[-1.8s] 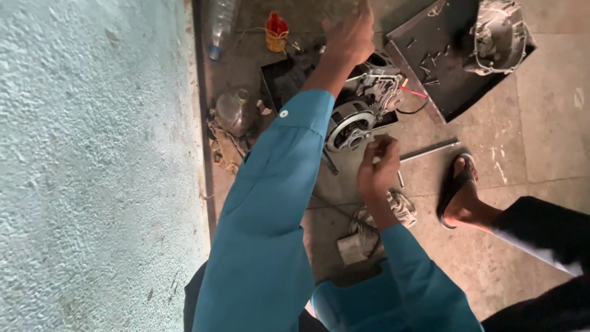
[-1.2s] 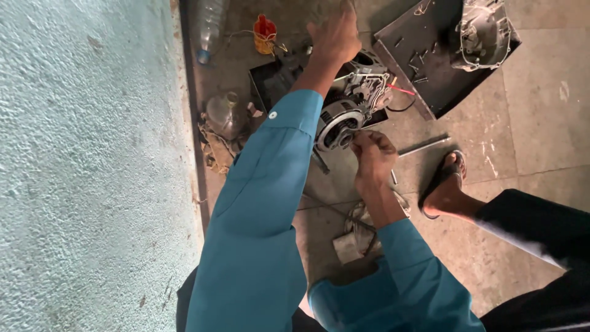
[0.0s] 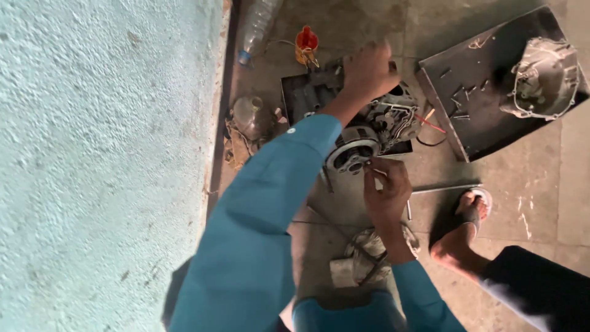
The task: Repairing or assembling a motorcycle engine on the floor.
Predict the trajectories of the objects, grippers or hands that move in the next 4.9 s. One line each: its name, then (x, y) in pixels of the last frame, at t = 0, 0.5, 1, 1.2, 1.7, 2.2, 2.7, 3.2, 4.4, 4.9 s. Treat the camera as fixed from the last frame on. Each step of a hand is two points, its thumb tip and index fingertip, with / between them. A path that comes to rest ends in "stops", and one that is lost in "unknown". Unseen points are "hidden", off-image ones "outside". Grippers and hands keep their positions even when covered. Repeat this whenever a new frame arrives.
left hand: (393, 71)/(386, 52) (357, 160)/(384, 121) (354, 183)/(372, 163) (356, 177)/(368, 162) (358, 164)/(362, 153) (362, 164)/(374, 153) (362, 165)/(371, 154) (359, 164)/(370, 152) (367, 162)/(366, 160) (370, 161)/(370, 158)
right hand: (367, 169)/(374, 161) (376, 166)/(381, 160) (372, 175)/(383, 165) (379, 173)/(387, 165) (382, 163)/(382, 162) (387, 165)/(381, 166) (375, 164)/(381, 166) (375, 170)/(379, 168) (374, 158)/(383, 172) (356, 217)/(361, 214)

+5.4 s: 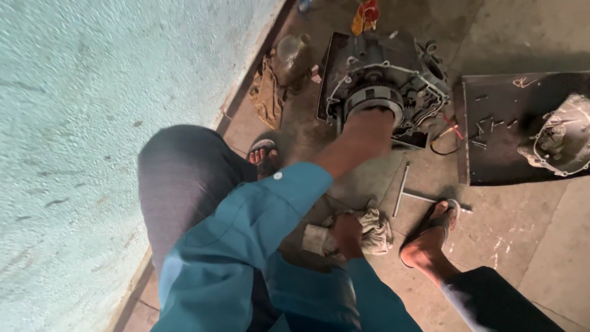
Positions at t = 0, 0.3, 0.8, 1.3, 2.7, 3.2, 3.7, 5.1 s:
long dark T-handle socket wrench: (332, 210) (347, 210) (422, 261) (400, 229) (380, 235) (385, 242) (400, 255) (415, 254)
silver clutch lifter plate: hidden (397, 137) (396, 147) (398, 149) (390, 156) (385, 151) (387, 152) (389, 143)
left hand: (382, 136)/(385, 123) (391, 148)/(399, 113) (379, 159)/(399, 124) (407, 187)/(395, 126) (394, 171)/(391, 126) (395, 171)/(391, 140) (397, 169)/(386, 137) (400, 160)/(381, 149)
right hand: (334, 227)/(338, 221) (359, 220)/(357, 222) (418, 301)/(418, 289) (394, 269)/(395, 253) (362, 295)/(361, 284) (371, 300)/(400, 273) (379, 299)/(402, 276) (408, 305)/(453, 303)

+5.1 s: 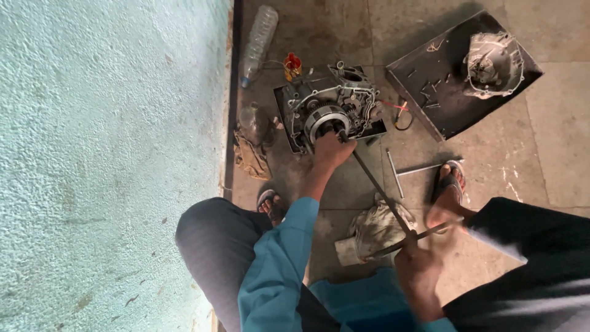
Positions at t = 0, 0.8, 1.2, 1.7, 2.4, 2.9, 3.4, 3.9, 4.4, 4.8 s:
long dark T-handle socket wrench: (383, 194) (375, 182) (371, 181) (372, 177) (368, 186) (383, 215) (364, 209) stops
left hand: (355, 142)/(339, 143) (336, 146)/(333, 139) (336, 148)/(330, 138) (342, 130)/(342, 139) (351, 135)/(346, 144) (341, 135)/(334, 137) (342, 144)/(338, 136) (339, 132)/(334, 128) (338, 132)/(335, 123) (340, 136)/(339, 121)
right hand: (414, 239)/(438, 215) (403, 224)/(400, 208) (404, 222)/(394, 207) (411, 223)/(407, 194) (402, 238)/(397, 234) (405, 244)/(401, 241) (379, 193)/(383, 186) (346, 140)/(346, 133) (347, 126)/(350, 123) (346, 124)/(348, 120)

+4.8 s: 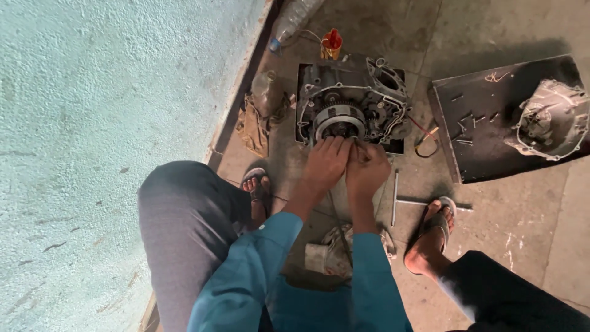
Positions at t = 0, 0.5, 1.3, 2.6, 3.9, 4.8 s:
silver clutch lifter plate: (353, 145) (355, 148) (340, 161) (350, 174) (345, 176) (354, 180)
left hand: (344, 155)/(349, 139) (341, 154)/(348, 139) (334, 162)/(337, 149) (337, 173)/(336, 173) (332, 178)/(336, 177) (346, 180)/(349, 172)
right hand: (356, 145)/(360, 142) (356, 141)/(361, 142) (349, 161)/(352, 156) (355, 169)/(361, 172) (356, 177)/(358, 168) (363, 174)/(371, 175)

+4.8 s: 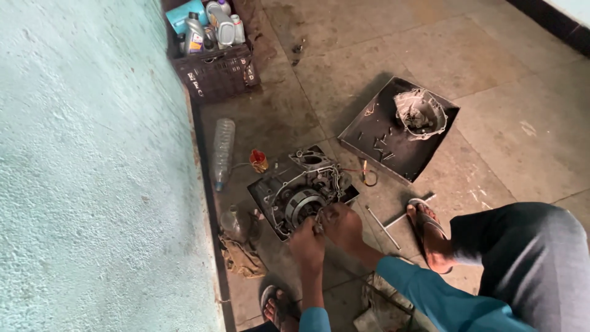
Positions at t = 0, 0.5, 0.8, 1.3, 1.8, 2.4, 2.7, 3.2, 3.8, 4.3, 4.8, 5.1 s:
long dark T-handle socket wrench: (373, 289) (373, 289) (373, 289) (368, 281) (370, 270) (344, 280) stops
silver clutch lifter plate: (320, 224) (319, 225) (319, 222) (312, 206) (308, 202) (316, 200) (310, 200) (302, 196) (313, 200) (313, 185) (314, 194) (308, 189)
small clutch bolt with spring: hidden hidden hidden hidden hidden hidden hidden hidden (323, 206) (317, 209) (351, 217) (371, 197)
left hand: (315, 229)/(313, 222) (317, 231)/(315, 224) (319, 223)/(315, 216) (309, 214)/(303, 209) (305, 211)/(298, 204) (304, 214)/(297, 201) (300, 210)/(291, 201) (293, 209)/(281, 206) (298, 207)/(305, 216) (300, 199)/(305, 214) (300, 207)/(307, 222) (373, 224)/(360, 219)
right hand: (322, 215)/(327, 211) (328, 220)/(325, 213) (351, 235)/(352, 231) (379, 285)/(382, 280) (386, 280)/(392, 277) (364, 219)/(367, 210) (299, 203)/(300, 197) (296, 191)/(302, 187) (314, 209)/(307, 196) (307, 209)/(308, 205) (344, 203)/(341, 206) (373, 205)/(359, 208)

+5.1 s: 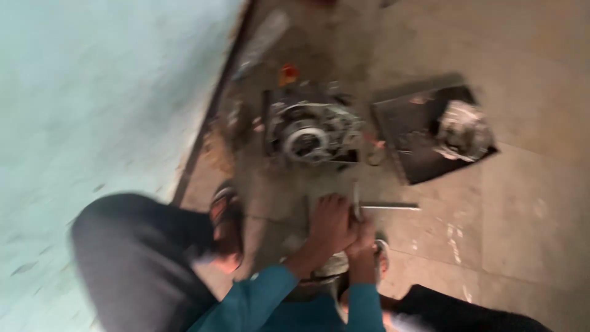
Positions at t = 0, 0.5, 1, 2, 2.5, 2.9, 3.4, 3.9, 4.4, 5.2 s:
long dark T-handle socket wrench: (308, 221) (308, 221) (308, 221) (328, 217) (342, 188) (359, 205) (381, 206) (393, 211) (392, 204) (391, 222)
silver clutch lifter plate: (316, 156) (316, 156) (316, 156) (316, 156) (335, 157) (347, 157) (351, 165) (353, 167) (354, 168) (349, 167)
small clutch bolt with spring: (366, 201) (398, 199) (414, 185) hidden hidden hidden hidden hidden hidden hidden
left hand: (353, 221)/(346, 208) (364, 217)/(368, 195) (363, 200)/(361, 180) (334, 164)/(316, 154) (333, 162)/(330, 162) (353, 163)/(353, 162) (369, 180)/(357, 166) (373, 183)/(359, 169) (372, 175)/(350, 164) (364, 172)/(356, 169)
right hand: (364, 208)/(351, 201) (404, 197)/(403, 197) (396, 226)/(400, 229) (316, 250)/(324, 248) (394, 237)/(353, 236) (383, 263)/(375, 255) (396, 257)/(397, 247) (407, 258)/(404, 247) (410, 248)/(401, 237) (412, 278)/(460, 277)

